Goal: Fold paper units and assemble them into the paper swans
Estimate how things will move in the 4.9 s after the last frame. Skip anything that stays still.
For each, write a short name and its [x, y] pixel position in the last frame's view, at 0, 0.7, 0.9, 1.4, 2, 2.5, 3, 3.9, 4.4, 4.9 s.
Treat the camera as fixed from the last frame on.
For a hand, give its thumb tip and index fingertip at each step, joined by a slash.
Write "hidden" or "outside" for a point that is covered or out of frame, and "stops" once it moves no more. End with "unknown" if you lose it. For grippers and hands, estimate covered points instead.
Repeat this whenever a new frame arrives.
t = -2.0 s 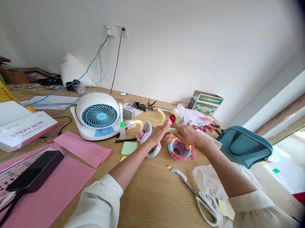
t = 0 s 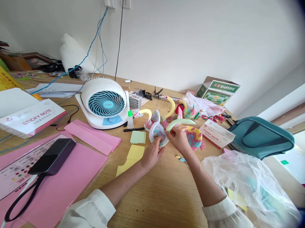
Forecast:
translucent white plastic bag: [250, 189] [250, 189] [250, 189] [250, 189] [250, 189] [250, 189] [250, 189] [244, 189] [230, 179] [232, 180]
left hand: [162, 148]/[164, 139] [164, 145]/[165, 142] [154, 143]/[156, 143] [152, 154]/[155, 155] [168, 188]/[168, 191] [168, 187]/[164, 189] [168, 187]/[164, 188] [169, 187]/[164, 188] [168, 191]/[166, 191] [168, 192]/[165, 193]
right hand: [166, 131]/[172, 136] [172, 138]/[176, 135] [177, 162]/[176, 159] [170, 178]/[167, 180] [171, 177]/[168, 181] [171, 176]/[168, 179] [171, 176]/[167, 178] [260, 193]/[279, 191] [244, 183]/[248, 173] unknown

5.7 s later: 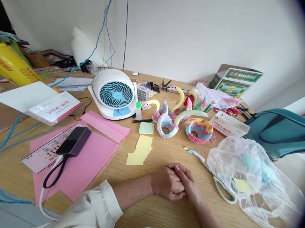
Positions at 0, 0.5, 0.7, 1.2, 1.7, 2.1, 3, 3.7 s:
left hand: [185, 193]/[178, 192] [185, 183]/[173, 185] [165, 158]/[154, 169] [160, 161]/[152, 169] [160, 161]/[152, 169] [159, 161]/[152, 169] stops
right hand: [175, 166]/[168, 168] [180, 165]/[174, 171] [180, 167]/[172, 171] [194, 164]/[186, 165] [183, 173]/[178, 176] [175, 182]/[171, 186] [173, 179]/[171, 186] [174, 179]/[171, 185]

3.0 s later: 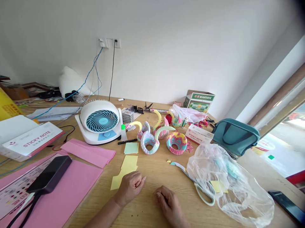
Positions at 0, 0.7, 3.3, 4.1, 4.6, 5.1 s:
small pink folded paper unit: hidden hidden hidden [190, 149] [189, 144] [182, 158]
left hand: [142, 177]/[135, 187] [142, 176]/[136, 187] [143, 177]/[134, 186] [142, 176]/[134, 184] [142, 176]/[134, 184] [173, 163]/[174, 157]
right hand: [157, 193]/[157, 203] [158, 194]/[156, 201] [164, 203]/[157, 209] [190, 149]/[192, 148] [189, 144]/[190, 145] [185, 158]/[187, 161]

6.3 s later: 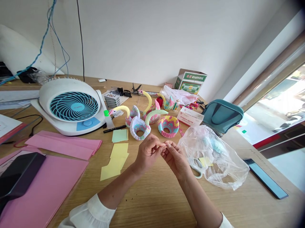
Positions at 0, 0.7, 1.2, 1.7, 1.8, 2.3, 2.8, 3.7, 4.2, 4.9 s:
white and blue paper swan with green neck: [141, 128] [141, 128] [141, 128] [144, 132] [144, 133] stops
small pink folded paper unit: [165, 145] [165, 145] [165, 139] [174, 118] [173, 117] [169, 114] [168, 113] stops
left hand: [165, 145]/[163, 147] [163, 144]/[163, 145] [162, 140]/[164, 141] [164, 114]/[168, 109] [164, 114]/[167, 112] [164, 114]/[166, 113] [163, 114]/[166, 113] [163, 113]/[166, 113] [162, 114]/[166, 113] [160, 113]/[165, 111]
right hand: [168, 145]/[166, 145] [166, 143]/[166, 143] [167, 139]/[167, 138] [174, 118]/[176, 118] [174, 117]/[176, 117] [169, 114]/[172, 114] [169, 114]/[171, 113] [168, 114]/[170, 113] [168, 113]/[170, 113] [167, 111]/[169, 112]

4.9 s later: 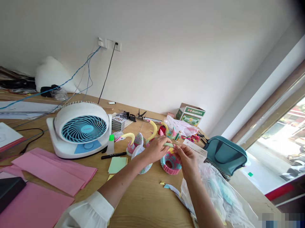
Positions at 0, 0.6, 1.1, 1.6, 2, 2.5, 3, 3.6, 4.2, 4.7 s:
left hand: [168, 146]/[173, 145] [169, 145]/[169, 143] [163, 145]/[168, 141] [164, 144]/[168, 141] [161, 146]/[167, 140] [159, 146]/[163, 139] [169, 145]/[169, 144] stops
right hand: [176, 146]/[177, 146] [172, 146]/[169, 144] [174, 146]/[172, 141] [172, 144]/[169, 143] [183, 152]/[179, 150] [182, 154]/[178, 151] [177, 143]/[174, 147] [181, 148]/[180, 145] [177, 146]/[176, 145] [178, 146]/[177, 145]

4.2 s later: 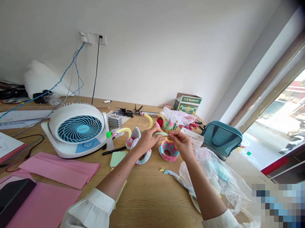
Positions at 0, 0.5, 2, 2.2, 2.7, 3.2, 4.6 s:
white and blue paper swan with green neck: [144, 156] [144, 157] [144, 156] [144, 157] [139, 155] [136, 152] [143, 156]
right hand: [169, 135]/[169, 134] [170, 135]/[170, 134] [172, 136]/[170, 135] [171, 135]/[169, 134] [169, 136]/[167, 134] [167, 138]/[167, 133] [175, 141]/[173, 138]

